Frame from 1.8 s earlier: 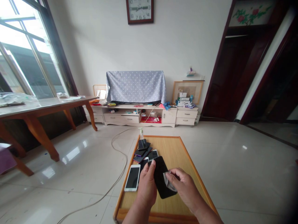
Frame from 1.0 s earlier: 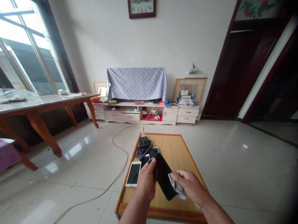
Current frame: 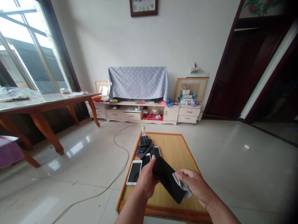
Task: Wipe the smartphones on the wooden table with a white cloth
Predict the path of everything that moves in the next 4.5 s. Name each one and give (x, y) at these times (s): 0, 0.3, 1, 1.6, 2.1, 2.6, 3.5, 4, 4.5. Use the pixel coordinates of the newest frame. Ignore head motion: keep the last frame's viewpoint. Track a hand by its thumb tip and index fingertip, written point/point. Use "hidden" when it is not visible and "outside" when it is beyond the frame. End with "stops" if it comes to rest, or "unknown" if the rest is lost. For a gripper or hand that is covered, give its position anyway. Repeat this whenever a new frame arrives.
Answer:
black smartphone: (169, 179) (172, 178) (174, 166) (171, 161) (173, 162) (173, 162) (171, 161) (175, 169) (186, 175)
small white cloth: (182, 185) (183, 167) (182, 161) (166, 161) (165, 161) (166, 160) (168, 165) (185, 158) (194, 161)
left hand: (154, 158)/(160, 165) (161, 164)/(160, 166) (168, 166)/(164, 159) (163, 165)/(159, 158) (165, 166)/(161, 158) (165, 166)/(161, 159) (163, 168)/(161, 162) (167, 171)/(165, 164) (174, 171)/(172, 165)
right hand: (177, 173)/(178, 181) (184, 164)/(184, 164) (186, 167)/(182, 160) (171, 176)/(169, 162) (170, 177)/(167, 162) (172, 176)/(169, 162) (177, 179)/(171, 165) (194, 165)/(191, 156) (203, 164)/(197, 160)

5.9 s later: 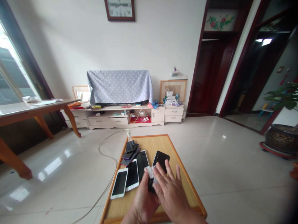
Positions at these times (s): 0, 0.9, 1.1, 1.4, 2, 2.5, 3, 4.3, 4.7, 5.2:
black smartphone: (159, 169) (152, 169) (149, 167) (148, 169) (150, 169) (150, 169) (151, 169) hidden (167, 149) (166, 148)
small white cloth: (150, 171) (147, 174) (149, 176) (162, 174) (158, 197) (159, 195) (158, 194) hidden (169, 161) (166, 165)
left hand: (150, 170)/(163, 171) (146, 170)/(159, 172) (143, 169)/(153, 170) (142, 168)/(152, 169) (145, 169)/(154, 174) (145, 168)/(154, 171) (145, 168)/(153, 168) (144, 165)/(148, 167) (143, 165)/(148, 167) (140, 164)/(144, 166)
right hand: (156, 184)/(154, 167) (150, 194)/(150, 173) (155, 189)/(149, 175) (165, 176)/(162, 174) (150, 194)/(149, 180) (156, 180)/(157, 186) (156, 179)/(158, 187) unknown

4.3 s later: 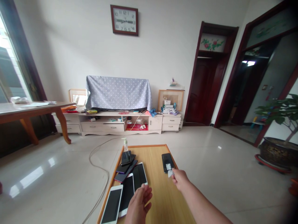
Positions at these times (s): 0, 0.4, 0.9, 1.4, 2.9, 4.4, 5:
small white cloth: hidden (170, 177) (168, 182) (166, 189) hidden (188, 218) (183, 218)
white smartphone with black screen: (127, 194) (127, 194) (127, 194) (127, 194) (122, 200) (165, 213) (164, 208)
left hand: (144, 185)/(148, 187) (144, 184)/(148, 186) (141, 183)/(145, 185) (122, 182)/(126, 182) (111, 197)/(112, 200) (163, 212)/(163, 217) (158, 215)/(157, 205)

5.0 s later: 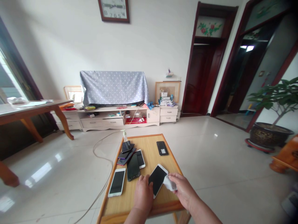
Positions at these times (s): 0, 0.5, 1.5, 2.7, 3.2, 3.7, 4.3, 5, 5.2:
small white cloth: (169, 183) (165, 185) (160, 184) (157, 184) (165, 180) (155, 190) (162, 183) (170, 177) (157, 186)
left hand: (151, 183)/(151, 177) (151, 183)/(152, 179) (163, 190)/(164, 186) (152, 200)/(148, 183) (154, 200)/(149, 184) (152, 198)/(147, 183) (154, 198)/(146, 180) (154, 199)/(148, 180) (151, 197)/(147, 181)
right hand: (169, 177)/(168, 177) (166, 179)/(165, 180) (161, 191)/(156, 187) (157, 199)/(152, 190) (167, 176)/(165, 178) (156, 201)/(152, 190) (161, 190)/(160, 181) (167, 180)/(168, 174) (156, 198)/(153, 186)

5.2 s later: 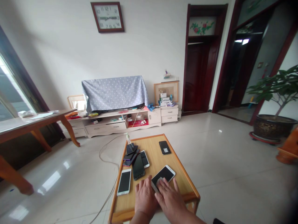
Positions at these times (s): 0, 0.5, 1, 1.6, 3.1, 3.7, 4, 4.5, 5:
small white cloth: (160, 181) (157, 179) (152, 180) (152, 177) hidden (162, 182) (162, 182) (157, 183) (157, 179)
left hand: (155, 192)/(151, 177) (154, 190)/(151, 177) (153, 190)/(151, 177) (153, 188)/(150, 177) (156, 195)/(152, 184) (157, 195)/(153, 184) (156, 195)/(153, 184) (154, 193)/(151, 184) (153, 193)/(149, 182)
right hand: (159, 191)/(157, 182) (156, 186)/(154, 179) (153, 184)/(150, 178) (151, 184)/(149, 177) unknown

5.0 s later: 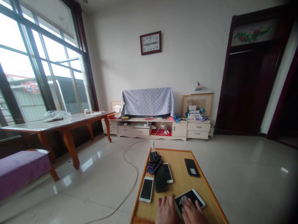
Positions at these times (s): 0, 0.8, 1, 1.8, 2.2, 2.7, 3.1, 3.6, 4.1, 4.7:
small white cloth: (183, 200) (189, 189) (175, 194) (190, 188) (190, 188) (195, 191) (196, 200) (199, 202) (197, 198) (197, 190)
left hand: (180, 213)/(176, 199) (183, 218)/(175, 194) (184, 214)/(177, 196) (184, 216)/(177, 195) (184, 216)/(177, 195) (185, 218)/(177, 197) (185, 217)/(180, 201) (189, 217)/(182, 201) (188, 218)/(183, 203) (186, 217)/(179, 196)
right hand: (184, 210)/(180, 204) (189, 199)/(184, 191) (182, 203)/(175, 195) (190, 198)/(184, 189) (192, 199)/(185, 190) (195, 200)/(191, 194) (195, 208)/(190, 201) (199, 211)/(194, 205) (199, 206)/(194, 200) (194, 199)/(191, 191)

